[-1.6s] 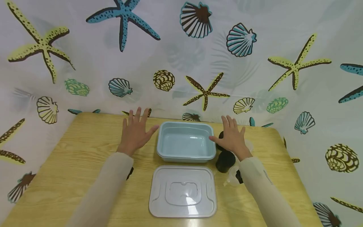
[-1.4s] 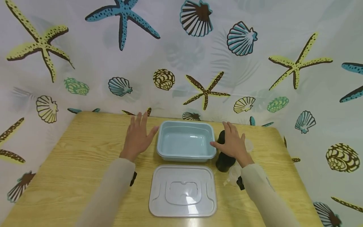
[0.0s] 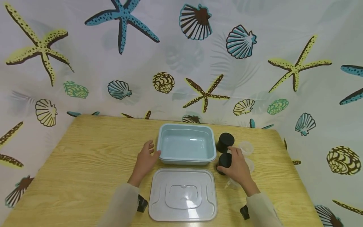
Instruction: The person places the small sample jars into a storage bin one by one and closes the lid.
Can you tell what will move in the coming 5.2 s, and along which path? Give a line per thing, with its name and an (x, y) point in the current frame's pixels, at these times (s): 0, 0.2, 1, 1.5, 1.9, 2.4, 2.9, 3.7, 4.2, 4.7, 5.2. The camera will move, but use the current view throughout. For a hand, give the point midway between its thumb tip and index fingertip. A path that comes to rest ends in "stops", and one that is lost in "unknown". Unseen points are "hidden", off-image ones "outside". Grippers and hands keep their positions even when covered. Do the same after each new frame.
black sample jar: (224, 163) (224, 163) (225, 164) (225, 164) (225, 164) (225, 161) (227, 156) (223, 144) (217, 141) (208, 139) (200, 138)
right hand: (210, 152) (210, 153) (211, 156) (210, 156) (210, 156) (211, 154) (213, 148) (209, 139) (203, 135) (195, 133) (188, 133)

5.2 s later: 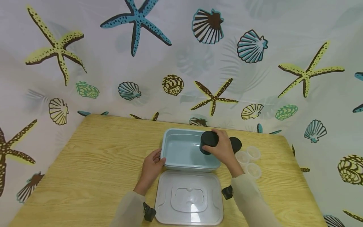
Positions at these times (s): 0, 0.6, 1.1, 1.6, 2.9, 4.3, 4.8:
black sample jar: (209, 141) (199, 143) (191, 142) (185, 144) (176, 144) stops
right hand: (195, 135) (186, 136) (179, 136) (174, 138) (166, 138) (182, 141) (190, 143)

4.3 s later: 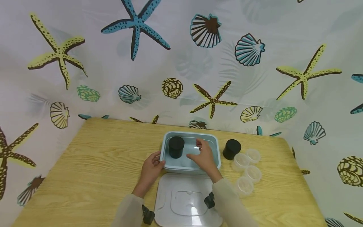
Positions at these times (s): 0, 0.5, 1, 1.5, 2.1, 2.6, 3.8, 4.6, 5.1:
right hand: (181, 143) (189, 145) (199, 150) (207, 153) (215, 159) (224, 166) (232, 176) (226, 176) (226, 175)

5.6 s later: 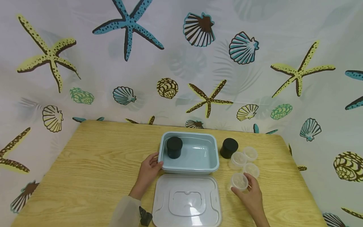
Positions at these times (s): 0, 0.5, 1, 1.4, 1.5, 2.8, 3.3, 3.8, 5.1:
clear plastic sample jar: (239, 182) (239, 179) (238, 176) (236, 172) (235, 171) (224, 160) (216, 157) (208, 155) (188, 155)
right hand: (223, 174) (222, 171) (222, 168) (220, 165) (220, 164) (209, 154) (202, 152) (195, 150) (176, 149)

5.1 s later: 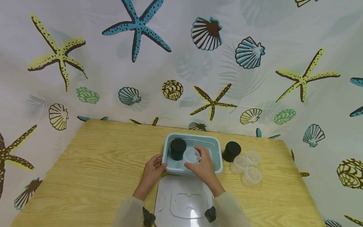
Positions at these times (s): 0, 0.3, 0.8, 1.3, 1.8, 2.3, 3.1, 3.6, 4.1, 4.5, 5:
clear plastic sample jar: (192, 156) (188, 157) (185, 158) (181, 157) (178, 158) (175, 159) stops
right hand: (180, 151) (176, 151) (174, 153) (170, 153) (167, 155) (165, 155) (165, 155) (167, 154) (173, 152) (179, 151) (187, 151)

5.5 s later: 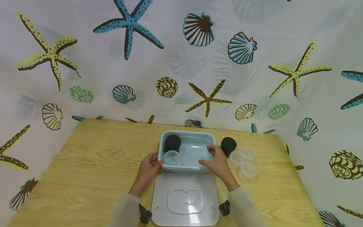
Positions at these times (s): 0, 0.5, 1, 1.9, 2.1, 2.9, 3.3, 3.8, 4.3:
right hand: (192, 150) (199, 151) (209, 153) (225, 157) (227, 156) (234, 158) (234, 160) (231, 162) (231, 162)

